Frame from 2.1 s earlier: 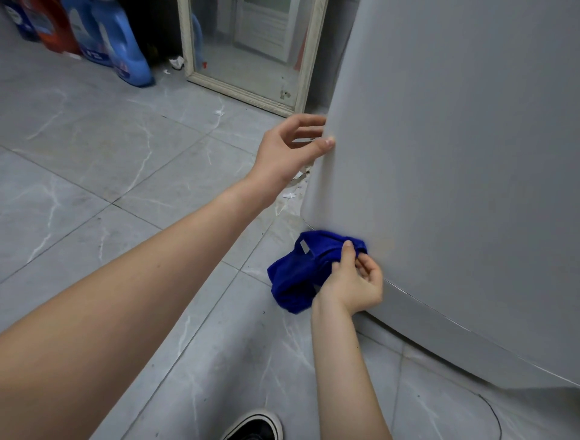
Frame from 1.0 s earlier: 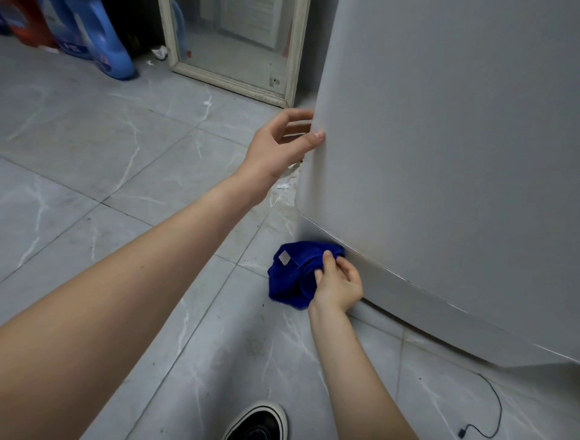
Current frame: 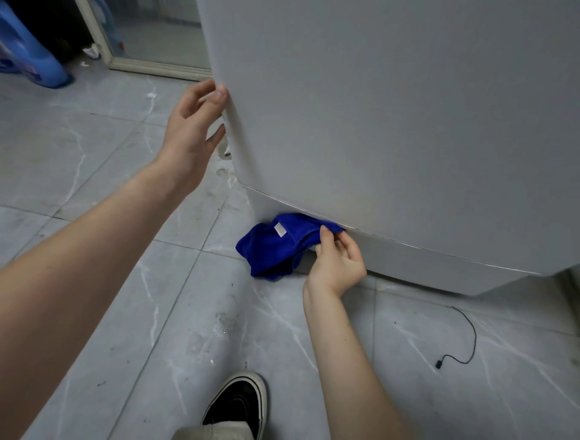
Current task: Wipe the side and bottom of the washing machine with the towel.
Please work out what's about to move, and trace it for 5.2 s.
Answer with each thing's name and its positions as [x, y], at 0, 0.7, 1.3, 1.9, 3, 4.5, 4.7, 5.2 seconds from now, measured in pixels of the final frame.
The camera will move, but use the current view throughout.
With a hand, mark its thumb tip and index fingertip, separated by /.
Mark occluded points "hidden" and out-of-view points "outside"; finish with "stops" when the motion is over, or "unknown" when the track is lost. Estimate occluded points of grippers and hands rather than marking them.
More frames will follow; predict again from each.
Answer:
blue towel: [279, 243] [286, 247] [337, 258] [372, 277] [387, 301] [361, 290] [350, 275] [336, 279]
left hand: [226, 92]/[226, 89] [268, 181]/[231, 143] [334, 224]/[287, 204] [365, 220]/[317, 216] [364, 219]/[324, 212] [312, 210]/[268, 200] [302, 210]/[246, 181] [300, 210]/[247, 184]
right hand: [321, 231]/[332, 229] [330, 230]/[339, 230] [390, 251]/[399, 249] [439, 262]/[450, 261] [485, 284]/[501, 287] [400, 267]/[416, 272] [373, 253]/[396, 256] [348, 255]/[363, 261]

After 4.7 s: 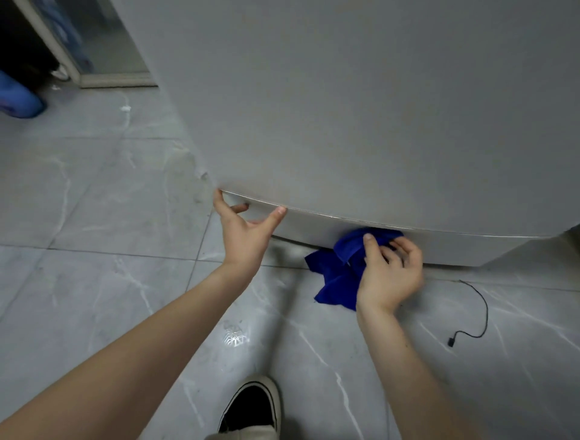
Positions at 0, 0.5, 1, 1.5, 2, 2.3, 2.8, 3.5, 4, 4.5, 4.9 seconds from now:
blue towel: [344, 266] [333, 271] [356, 281] [340, 274] [319, 268] [294, 262] [266, 254] [289, 259] [305, 262] [311, 259] [278, 247]
left hand: [284, 207]/[223, 185] [283, 206]/[226, 187] [253, 196]/[213, 163] [251, 196]/[211, 162] [239, 193]/[211, 169] [237, 194]/[211, 169] [237, 192]/[212, 169] [260, 199]/[208, 168] [264, 198]/[209, 173] stops
right hand: [366, 239]/[389, 240] [342, 245]/[358, 249] [314, 234]/[330, 237] [297, 231]/[312, 232] [267, 228]/[277, 234] [243, 214]/[250, 221] [278, 229]/[281, 233] [317, 233]/[332, 238] [338, 239]/[353, 237] [347, 224]/[355, 226] [298, 215]/[306, 217]

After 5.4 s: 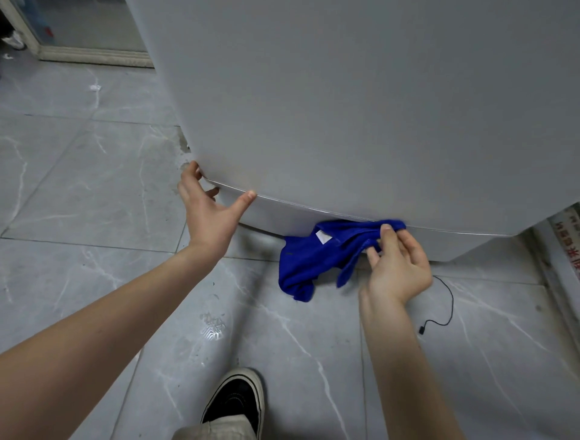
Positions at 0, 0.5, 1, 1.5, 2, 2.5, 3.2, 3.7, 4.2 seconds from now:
blue towel: [324, 252] [277, 246] [267, 252] [266, 235] [267, 199] [337, 238] [383, 256] [381, 257] [347, 248]
left hand: [254, 192]/[201, 160] [243, 186]/[202, 161] [195, 171]/[191, 151] [250, 167]/[188, 132] [234, 87]/[145, 42] [305, 136]/[294, 71] [358, 165]/[322, 83] [359, 163]/[322, 84] [320, 155]/[311, 94]
right hand: [381, 227]/[392, 230] [302, 211]/[307, 215] [216, 186]/[220, 191] [290, 188]/[297, 193] [297, 125]/[308, 131] [395, 190]/[406, 195] [438, 207]/[442, 211] [424, 204]/[429, 207] [387, 197]/[394, 201]

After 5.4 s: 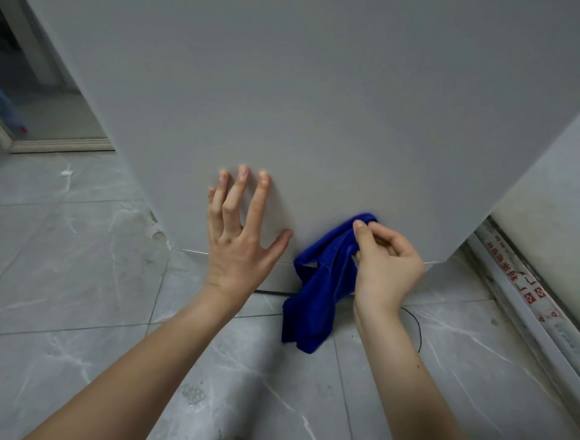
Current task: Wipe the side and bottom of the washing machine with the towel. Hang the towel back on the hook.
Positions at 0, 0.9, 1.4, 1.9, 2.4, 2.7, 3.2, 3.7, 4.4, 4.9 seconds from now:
blue towel: [323, 283] [341, 296] [330, 314] [328, 319] hidden hidden hidden hidden hidden hidden
left hand: [286, 224]/[258, 174] [285, 224]/[257, 173] [275, 231]/[260, 193] [240, 297]/[238, 280] unknown
right hand: [357, 224]/[362, 227] [400, 242]/[408, 242] [356, 270]/[362, 271] [350, 296]/[356, 288] unknown

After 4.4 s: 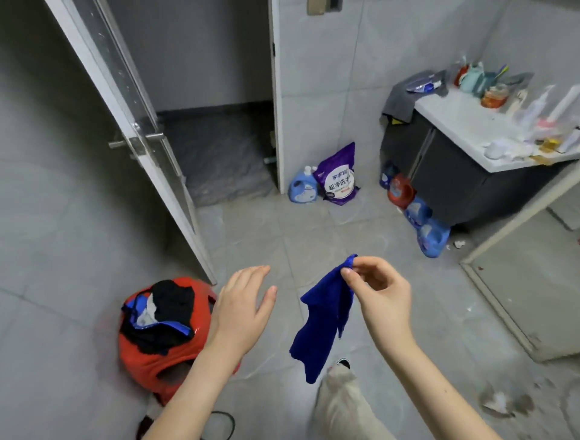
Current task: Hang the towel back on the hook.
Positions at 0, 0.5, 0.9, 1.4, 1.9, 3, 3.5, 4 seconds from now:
blue towel: [324, 318] [352, 171] [350, 124] [348, 78] [336, 26] outside outside outside
left hand: [271, 286]/[267, 270] [315, 150]/[306, 148] [323, 102]/[318, 99] [345, 57]/[335, 57] outside outside outside outside
right hand: [346, 272]/[348, 266] [361, 133]/[362, 127] [359, 83]/[361, 78] [353, 44]/[354, 39] outside outside outside outside

